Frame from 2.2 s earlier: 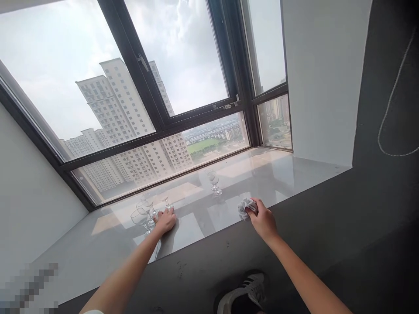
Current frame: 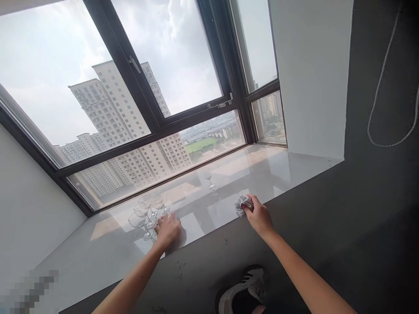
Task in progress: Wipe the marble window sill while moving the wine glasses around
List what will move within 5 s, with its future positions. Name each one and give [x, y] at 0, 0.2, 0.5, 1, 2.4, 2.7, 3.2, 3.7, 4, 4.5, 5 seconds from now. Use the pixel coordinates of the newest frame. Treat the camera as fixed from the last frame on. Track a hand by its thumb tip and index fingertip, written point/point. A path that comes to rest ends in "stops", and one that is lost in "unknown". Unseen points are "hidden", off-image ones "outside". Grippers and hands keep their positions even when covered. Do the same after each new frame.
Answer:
crumpled grey cloth: [244, 205] [245, 205] [244, 205] [244, 205] [229, 204] [230, 204] [231, 202] stops
clear wine glass: [209, 179] [209, 179] [209, 179] [203, 184] [157, 223] [165, 214] [194, 195] [189, 185] [196, 189] [199, 188] [194, 197]
left hand: [177, 222]/[175, 213] [202, 213]/[203, 204] [219, 191]/[216, 184] [213, 199]/[213, 196] [170, 230]/[174, 229] [178, 224]/[180, 226] [202, 201]/[202, 206] [198, 193]/[200, 198] [204, 196]/[205, 202] [205, 197]/[204, 205] [198, 206]/[199, 212]
right hand: [244, 204]/[245, 197] [245, 204]/[245, 197] [244, 204]/[245, 197] [245, 204]/[245, 197] [230, 201]/[232, 196] [231, 201]/[232, 196] [232, 201]/[231, 197] [232, 199]/[233, 195] [233, 199]/[234, 195] [233, 199]/[235, 196] [233, 198]/[236, 192]

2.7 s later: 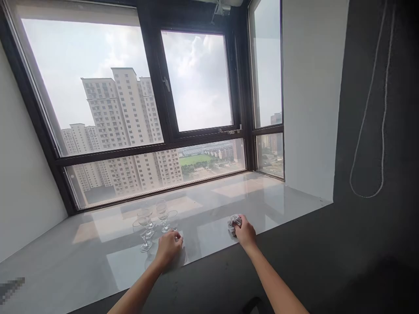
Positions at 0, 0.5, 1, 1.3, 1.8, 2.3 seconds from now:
clear wine glass: [174, 224] [203, 210] [200, 200] [207, 204] [209, 204] [202, 213]
left hand: [181, 238]/[182, 241] [207, 218]/[206, 224] [204, 209]/[206, 214] [211, 213]/[211, 219] [210, 215]/[209, 222] [203, 222]/[203, 228]

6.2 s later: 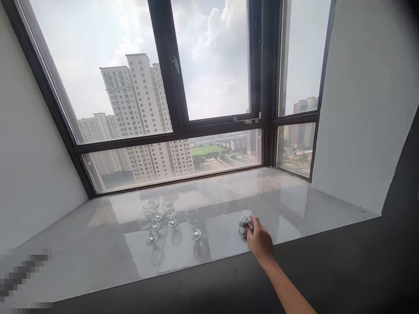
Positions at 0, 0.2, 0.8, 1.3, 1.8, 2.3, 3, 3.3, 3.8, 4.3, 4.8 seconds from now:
crumpled grey cloth: [245, 227] [243, 226] [244, 226] [243, 227] [245, 226] [244, 224] [214, 210] [204, 213] [226, 213] [245, 223] [244, 221]
clear wine glass: [194, 222] [194, 222] [194, 222] [192, 219] [194, 219] [199, 217] [205, 220] [201, 221] [202, 220] [205, 220] [206, 218]
right hand: [247, 224]/[248, 218] [247, 224]/[247, 218] [247, 224]/[246, 217] [247, 223]/[246, 217] [247, 222]/[247, 217] [247, 223]/[248, 217] [214, 212]/[215, 201] [206, 217]/[203, 205] [230, 214]/[229, 205] [246, 224]/[249, 215] [247, 223]/[248, 215]

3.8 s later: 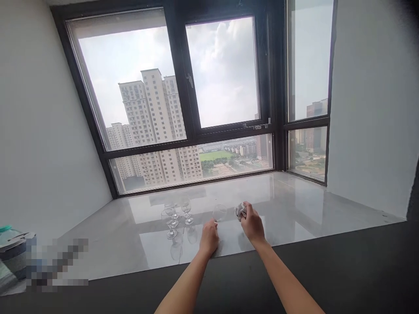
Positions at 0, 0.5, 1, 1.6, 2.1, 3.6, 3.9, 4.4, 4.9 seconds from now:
crumpled grey cloth: [241, 212] [260, 223] stops
clear wine glass: [218, 217] [221, 218] [222, 216] [230, 212] [227, 201] [223, 206] stops
clear wine glass: [168, 223] [168, 223] [168, 223] [168, 223] [168, 223] [164, 222] [172, 220] [204, 217] [212, 221]
left hand: [215, 226]/[218, 227] [215, 225]/[219, 227] [215, 226]/[219, 229] [223, 218]/[225, 221] [227, 210]/[226, 206] [172, 223]/[159, 219] [181, 221]/[172, 217] [209, 222]/[206, 217] [212, 226]/[210, 218]
right hand: [244, 214]/[243, 205] [260, 224]/[263, 216] [261, 223]/[262, 216] [262, 223]/[262, 215] [262, 223]/[262, 215] [262, 224]/[263, 217] [262, 224]/[264, 217] [263, 223]/[263, 216] [257, 223]/[259, 215]

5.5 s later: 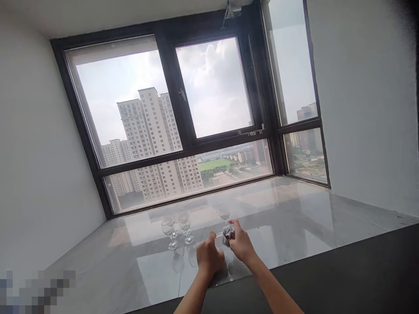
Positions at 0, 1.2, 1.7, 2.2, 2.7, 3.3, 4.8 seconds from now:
crumpled grey cloth: [228, 233] [267, 229] [264, 227] [263, 228] [268, 231] stops
right hand: [232, 236]/[228, 223] [272, 231]/[269, 223] [271, 231]/[267, 221] [271, 231]/[266, 221] [270, 232]/[266, 224] [272, 232]/[268, 224] [272, 232]/[270, 224]

